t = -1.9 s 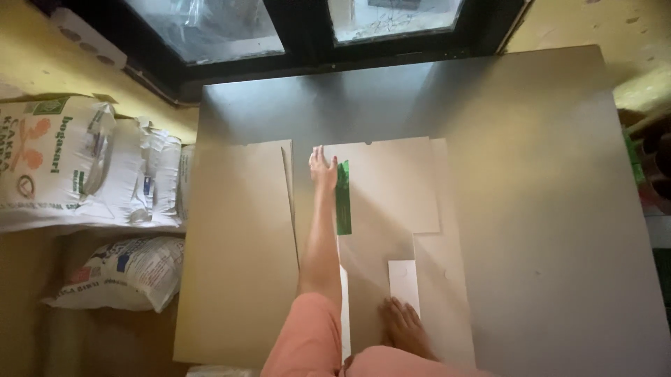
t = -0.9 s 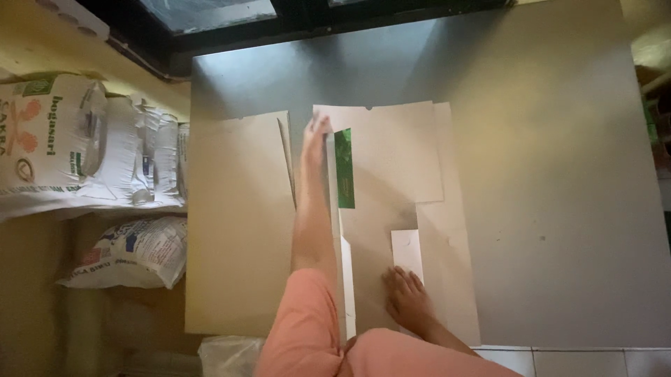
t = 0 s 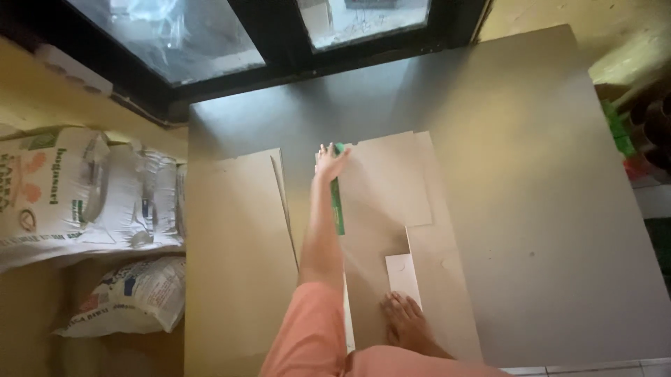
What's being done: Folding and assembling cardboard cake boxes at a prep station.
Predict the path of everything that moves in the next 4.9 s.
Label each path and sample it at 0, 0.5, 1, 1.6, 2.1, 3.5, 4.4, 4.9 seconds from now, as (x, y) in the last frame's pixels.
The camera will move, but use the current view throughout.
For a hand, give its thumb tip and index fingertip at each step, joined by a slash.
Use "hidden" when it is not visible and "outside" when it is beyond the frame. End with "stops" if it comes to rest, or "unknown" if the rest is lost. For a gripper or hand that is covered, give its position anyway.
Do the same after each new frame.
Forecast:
green-printed cardboard cake box blank: (382, 239) (378, 239) (383, 257) (384, 261) (389, 256) (395, 253) (393, 253) (389, 254)
left hand: (351, 149)/(329, 141) (341, 260)/(337, 246) (376, 344)/(357, 311) (388, 345)/(384, 319) (346, 339)/(339, 309) (376, 355)/(387, 345) (381, 354)/(380, 344) (382, 345)/(377, 334)
right hand: (388, 328)/(383, 301) (392, 325)/(386, 298) (397, 333)/(390, 309) (398, 337)/(392, 315) (412, 335)/(410, 314) (407, 365)/(400, 345) (407, 356)/(399, 345) (405, 346)/(407, 345)

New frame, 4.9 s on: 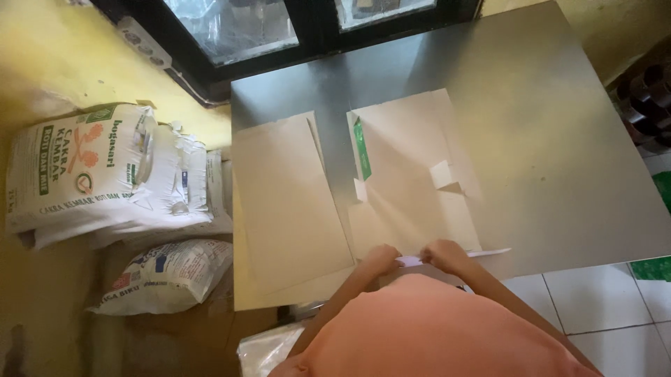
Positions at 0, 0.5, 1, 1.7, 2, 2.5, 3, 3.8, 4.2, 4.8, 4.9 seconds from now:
green-printed cardboard cake box blank: (407, 186) (404, 184) (404, 187) (406, 185) (406, 188) (407, 190) (405, 187) (404, 184) (410, 188) (419, 213) (419, 213)
left hand: (404, 266)/(399, 261) (407, 263)/(402, 266) (401, 266)/(395, 269) (392, 270)/(367, 280) (395, 245)/(393, 237) (372, 218)/(367, 199) (414, 256)/(413, 239) (413, 260)/(420, 259) (421, 240)/(415, 239) (431, 261)/(421, 260) (431, 261)/(421, 259)
right hand: (426, 260)/(427, 260) (412, 262)/(421, 261) (418, 272)/(418, 265) (450, 264)/(449, 259) (413, 251)/(411, 245) (447, 217)/(450, 197) (451, 213)/(450, 193) (457, 204)/(452, 194) (491, 195)/(480, 192) (449, 243)/(442, 243) (449, 247)/(444, 244)

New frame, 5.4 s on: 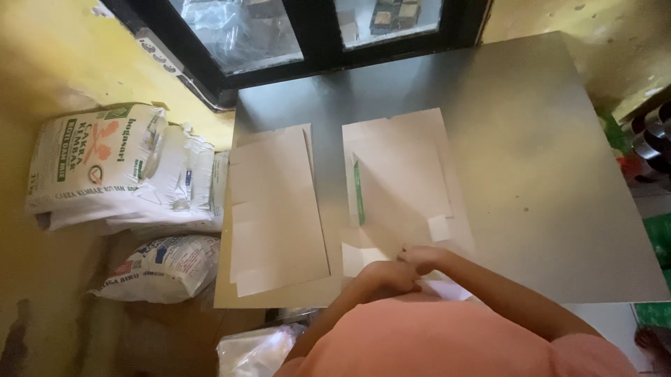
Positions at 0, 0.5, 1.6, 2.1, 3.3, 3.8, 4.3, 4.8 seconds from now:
green-printed cardboard cake box blank: (398, 235) (399, 240) (416, 228) (401, 229) (407, 223) (411, 225) (409, 225) (394, 231)
left hand: (418, 290)/(411, 288) (407, 296)/(399, 299) (400, 227)/(414, 210) (373, 243)/(365, 241) (379, 239)/(385, 237) (381, 248)/(396, 250) (345, 234)/(365, 223) (342, 236)/(352, 235)
right hand: (415, 275)/(404, 266) (407, 269)/(401, 255) (434, 297)/(423, 275) (462, 323)/(450, 294) (439, 236)/(448, 212) (471, 233)/(445, 226) (470, 226)/(444, 225) (479, 220)/(449, 222)

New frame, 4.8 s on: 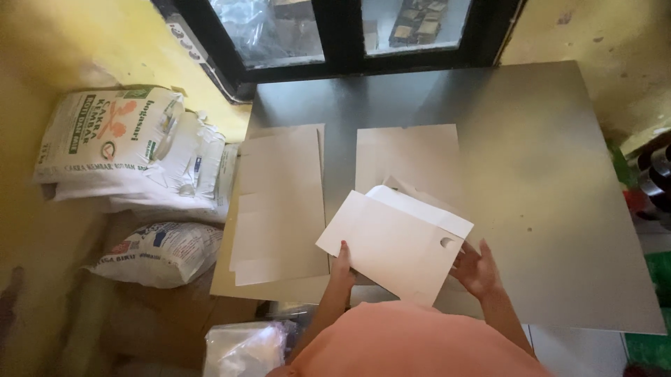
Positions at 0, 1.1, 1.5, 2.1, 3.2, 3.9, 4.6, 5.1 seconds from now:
green-printed cardboard cake box blank: (396, 241) (365, 240) (414, 243) (402, 249) (391, 244) (369, 257) (368, 250) (371, 249)
left hand: (344, 241)/(354, 241) (369, 223)/(381, 227) (386, 231)/(379, 232) (362, 237)/(348, 228) unknown
right hand: (483, 238)/(452, 238) (387, 252)/(387, 234) (393, 251)/(393, 239) (445, 252)/(444, 247) (399, 260)/(398, 251) (455, 259)/(472, 251) (466, 257)/(480, 255) (461, 256)/(474, 251)

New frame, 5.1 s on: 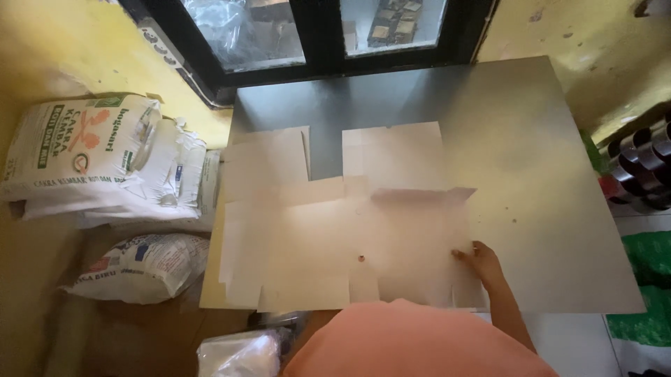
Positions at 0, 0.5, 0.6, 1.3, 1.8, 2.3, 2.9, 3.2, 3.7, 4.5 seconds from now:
green-printed cardboard cake box blank: (365, 247) (358, 249) (355, 250) (367, 238) (373, 244) (387, 228) (387, 230) (381, 220) (365, 208) (391, 199)
right hand: (453, 251)/(466, 245) (418, 267)/(429, 245) (417, 269)/(428, 247) (443, 212)/(444, 199) (448, 212)/(451, 205) (490, 214)/(486, 209) (457, 251)/(477, 237) (466, 243)/(477, 235) (434, 241)/(429, 246) (436, 223)/(444, 196)

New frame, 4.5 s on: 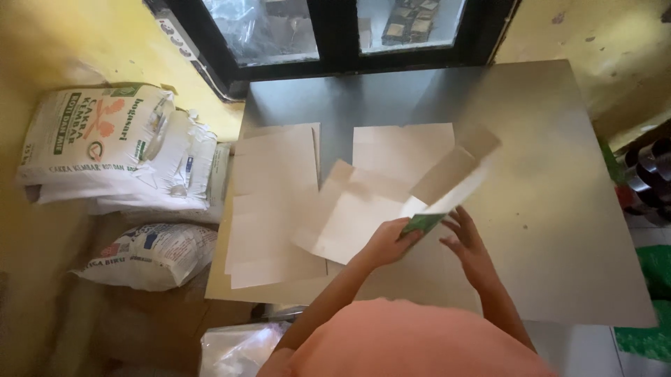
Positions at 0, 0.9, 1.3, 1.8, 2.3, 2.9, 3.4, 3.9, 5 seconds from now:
green-printed cardboard cake box blank: (401, 207) (431, 197) (411, 232) (403, 232) (404, 238) (403, 241) (403, 239) (402, 245) (398, 249)
left hand: (418, 232)/(417, 232) (410, 196)/(394, 176) (424, 239)/(413, 203) (387, 228)/(393, 227) (386, 225)/(389, 226) (390, 229)/(389, 226) (371, 222)/(375, 220) (398, 226)/(397, 222) (403, 221)/(405, 214)
right hand: (447, 235)/(455, 207) (478, 205)/(474, 199) (443, 233)/(428, 219) (453, 233)/(428, 212) (443, 224)/(439, 212) (433, 232)/(419, 213) (444, 225)/(433, 215) (435, 240)/(427, 213) (411, 224)/(418, 212)

